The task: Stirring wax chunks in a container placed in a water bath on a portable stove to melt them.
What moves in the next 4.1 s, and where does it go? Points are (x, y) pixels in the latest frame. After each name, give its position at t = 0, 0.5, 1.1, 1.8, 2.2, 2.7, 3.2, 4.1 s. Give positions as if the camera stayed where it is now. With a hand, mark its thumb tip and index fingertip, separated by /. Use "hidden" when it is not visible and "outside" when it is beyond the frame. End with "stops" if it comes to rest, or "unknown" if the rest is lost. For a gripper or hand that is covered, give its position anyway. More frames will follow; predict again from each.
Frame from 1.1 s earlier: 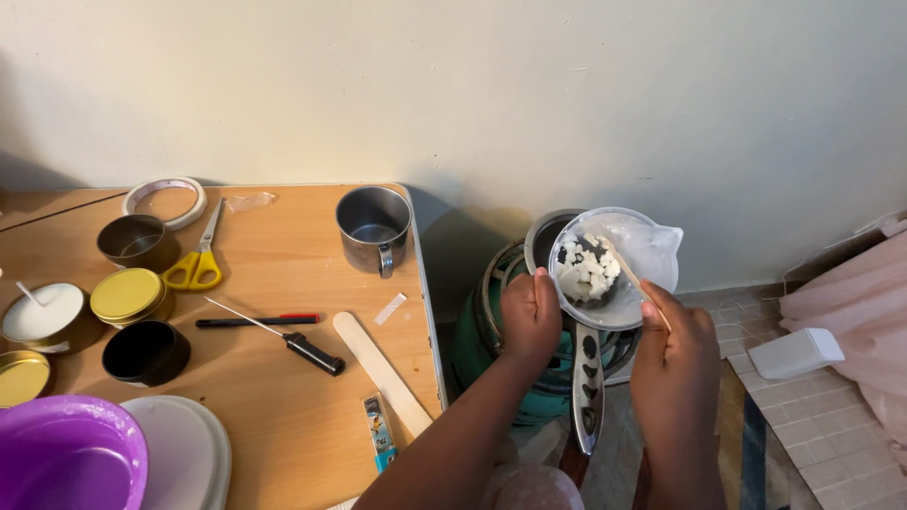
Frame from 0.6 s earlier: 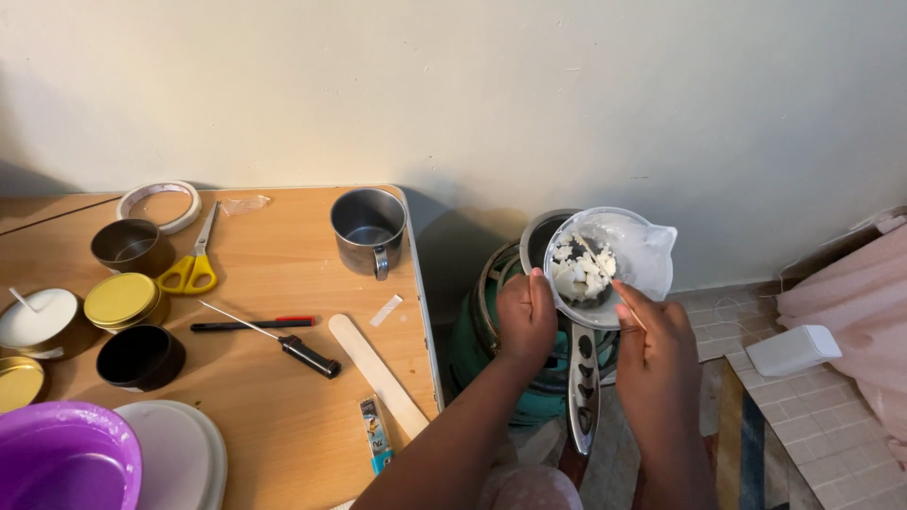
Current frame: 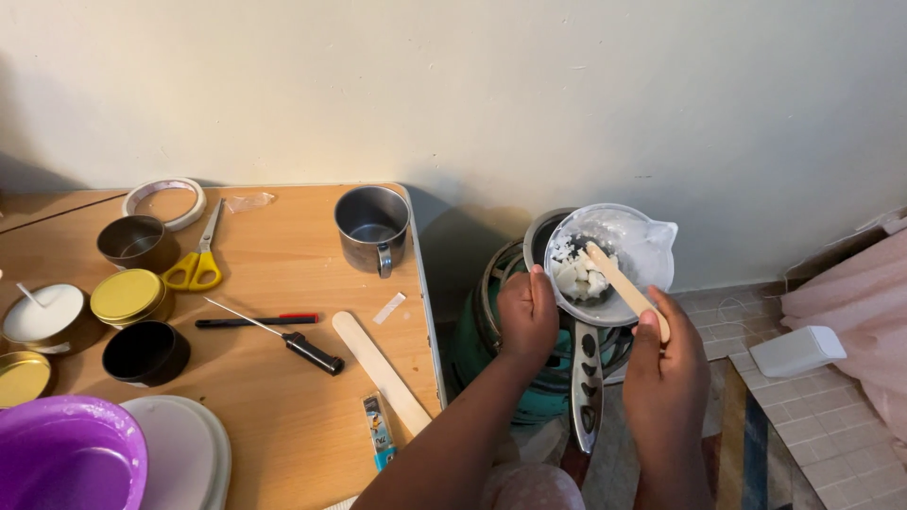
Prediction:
translucent plastic measuring jug with wax chunks: (607, 265) (590, 251) (584, 240) (591, 242) (589, 240) stops
wooden stirring stick: (625, 289) (589, 284) (584, 276) (592, 278) (589, 276) stops
digital probe thermometer with black handle: (295, 343) (295, 343) (308, 347) (491, 443) (863, 368) (705, 320) (666, 311) (665, 320)
left hand: (535, 270)/(539, 312) (524, 267)/(533, 305) (518, 259)/(536, 287) (527, 262)/(529, 301) (526, 263)/(526, 303) (523, 263)/(527, 303) stops
right hand: (649, 317)/(649, 292) (503, 386)/(510, 369) (327, 374)/(347, 374) (551, 487)/(552, 455) outside (732, 335)/(765, 315) (688, 326)/(714, 310) (697, 332)/(716, 318)

